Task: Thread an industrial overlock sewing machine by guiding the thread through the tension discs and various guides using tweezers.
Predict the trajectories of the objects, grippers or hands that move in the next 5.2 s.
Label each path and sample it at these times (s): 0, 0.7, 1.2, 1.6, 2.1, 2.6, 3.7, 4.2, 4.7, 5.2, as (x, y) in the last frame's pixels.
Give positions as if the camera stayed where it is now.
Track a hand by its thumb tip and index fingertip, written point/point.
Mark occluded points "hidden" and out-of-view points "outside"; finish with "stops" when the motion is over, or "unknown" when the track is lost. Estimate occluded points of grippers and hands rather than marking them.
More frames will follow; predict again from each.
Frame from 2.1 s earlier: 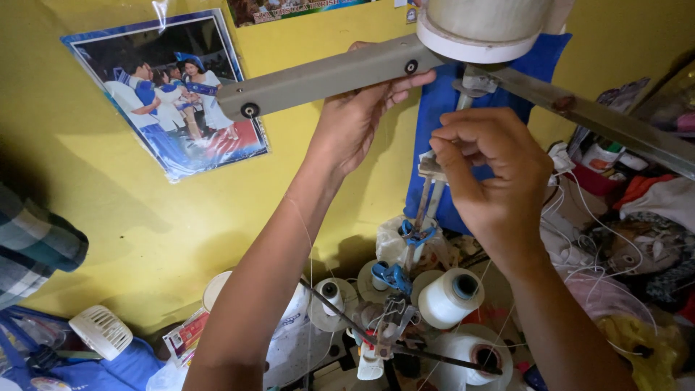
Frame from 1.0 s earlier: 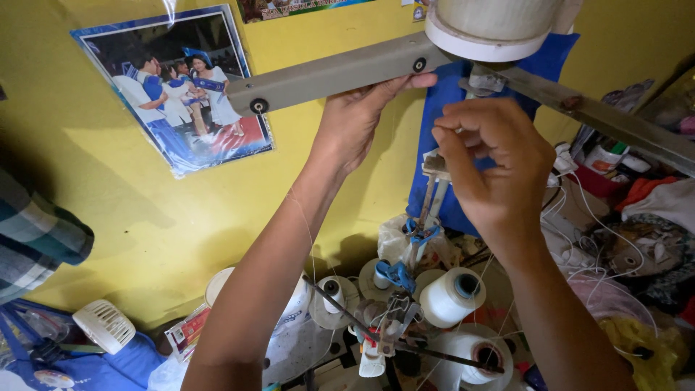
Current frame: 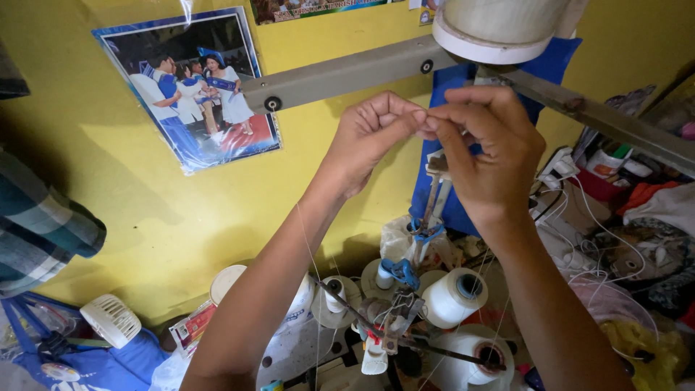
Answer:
white sewing thread: (426, 114) (428, 122) (416, 130) (416, 129) (416, 129) (422, 115) (425, 114) (429, 115) stops
left hand: (422, 119)/(424, 120) (401, 73)/(428, 71) (409, 77)/(420, 74) (414, 79)/(415, 77) (409, 79)/(416, 74) (416, 118)/(418, 117) (404, 92)/(420, 92) (410, 72)/(409, 66) (415, 75)/(419, 66) (406, 88)/(396, 102)
right hand: (434, 112)/(435, 107) (438, 124)/(436, 122) (424, 127)/(425, 137) (427, 127)/(425, 135) (426, 127)/(425, 132) (424, 119)/(429, 99) (437, 116)/(436, 113) (440, 118)/(438, 119) stops

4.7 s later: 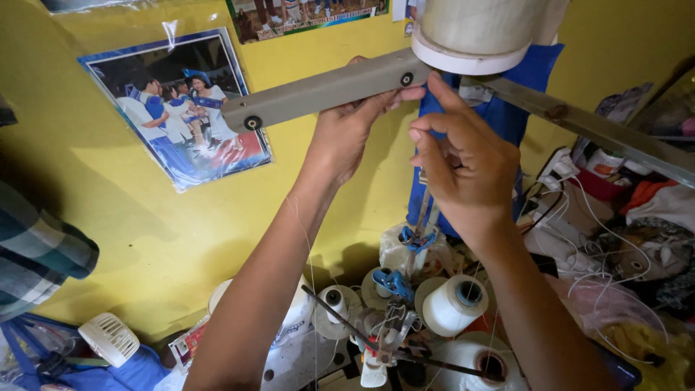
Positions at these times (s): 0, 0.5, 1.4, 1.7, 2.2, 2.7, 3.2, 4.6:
left hand: (395, 87)/(399, 79) (388, 100)/(379, 114) (401, 136)/(408, 134) (401, 127)/(404, 129) (390, 87)/(396, 84) (396, 86)/(388, 88) (389, 90)/(394, 91) (391, 90)/(378, 81)

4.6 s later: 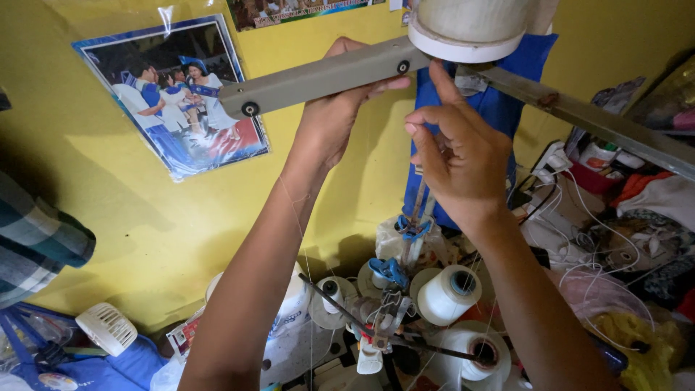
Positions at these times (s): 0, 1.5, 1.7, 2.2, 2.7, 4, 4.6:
white sewing thread: (406, 121) (413, 77) (404, 72) (402, 134) (352, 371) (327, 367) (327, 371)
left hand: (387, 76)/(373, 67) (393, 76)/(397, 71) (397, 78)/(393, 69) (323, 150)/(342, 129) outside/(362, 349) (315, 286)/(322, 300) (323, 298)/(325, 296)
right hand: (416, 121)/(413, 124) (423, 81)/(428, 62) (410, 71)/(410, 60) (413, 139)/(406, 143) (367, 363)/(364, 363) outside outside

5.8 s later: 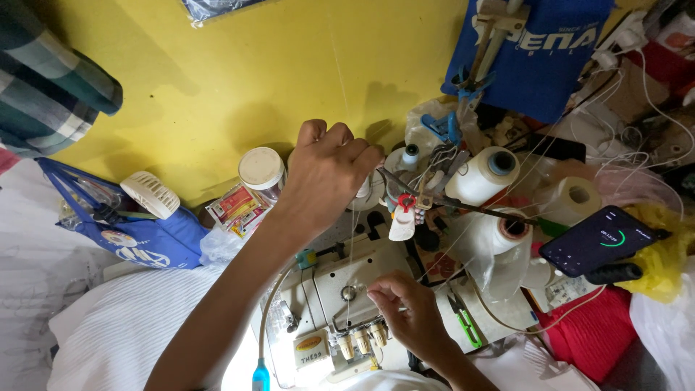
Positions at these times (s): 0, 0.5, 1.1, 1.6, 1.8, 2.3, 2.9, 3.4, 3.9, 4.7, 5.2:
white sewing thread: (374, 230) (373, 232) (374, 228) (374, 178) (377, 177) (386, 281) (372, 317) (366, 342) (361, 337) stops
left hand: (364, 151)/(368, 158) (363, 152)/(368, 162) (361, 159)/(371, 165) (374, 159)/(369, 167) (372, 156)/(367, 166) (375, 296)/(388, 279) (363, 307)/(365, 304) (354, 312)/(355, 315) (346, 326)/(350, 328) (364, 316)/(357, 319) (361, 316)/(353, 319)
right hand: (373, 294)/(373, 296) (375, 294)/(375, 296) (377, 275)/(376, 283) (376, 181)/(371, 176) (377, 177)/(371, 174) (376, 282)/(374, 280) (380, 327)/(378, 323) (368, 380)/(367, 379) (362, 363)/(359, 360) (364, 390)/(364, 388) (363, 388)/(364, 387)

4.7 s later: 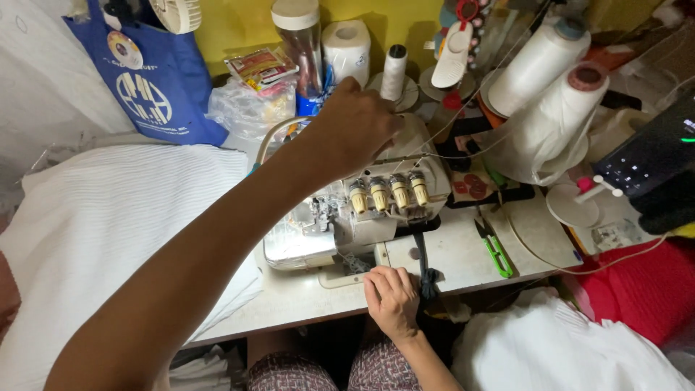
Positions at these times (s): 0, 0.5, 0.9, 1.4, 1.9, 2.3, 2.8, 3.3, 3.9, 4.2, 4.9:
white sewing thread: (382, 185) (382, 186) (385, 202) (385, 160) (388, 227) (378, 260) (362, 252) (350, 243) (350, 243) (350, 243) (374, 243)
metal tweezers: hidden hidden hidden hidden hidden hidden hidden hidden (454, 227) (480, 214) (461, 263)
left hand: (390, 141)/(382, 141) (386, 147)/(376, 146) (379, 155)/(377, 153) (367, 153)/(379, 151) (380, 221)/(398, 212) (380, 266)/(382, 255) (362, 265)/(364, 266) (346, 246)/(346, 246) (347, 246)/(346, 245) (347, 245)/(346, 245) (369, 243)/(369, 244)
right hand: (367, 275)/(366, 276) (366, 273)/(367, 275) (386, 262)/(386, 264) (379, 167)/(390, 166) (387, 228)/(391, 233) (386, 269)/(384, 266) (426, 251)/(431, 249) (424, 225)/(428, 224) (442, 214)/(446, 212) (475, 214)/(480, 214) (446, 259)/(444, 251)

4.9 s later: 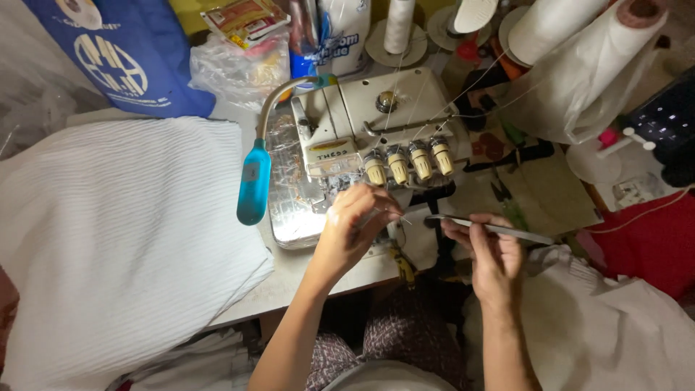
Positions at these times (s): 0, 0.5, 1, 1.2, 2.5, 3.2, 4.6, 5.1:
white sewing thread: (403, 215) (400, 224) (400, 227) (399, 228) (384, 134) (387, 139) (402, 160) (386, 147)
metal tweezers: (491, 228) (470, 226) (469, 230) (469, 232) (450, 157) (452, 160) (475, 192) (449, 174)
left hand: (398, 215)/(397, 216) (396, 222)/(400, 224) (395, 224)/(399, 224) (396, 225)/(400, 225) (327, 215)/(333, 213) (325, 215)/(334, 213) (322, 218)/(332, 213) (323, 221)/(333, 217)
right hand: (475, 225)/(471, 216) (460, 226)/(456, 216) (455, 229)/(453, 221) (454, 231)/(454, 224) (421, 146)/(430, 144) (422, 149)/(430, 147) (441, 176)/(447, 176) (419, 160)/(427, 160)

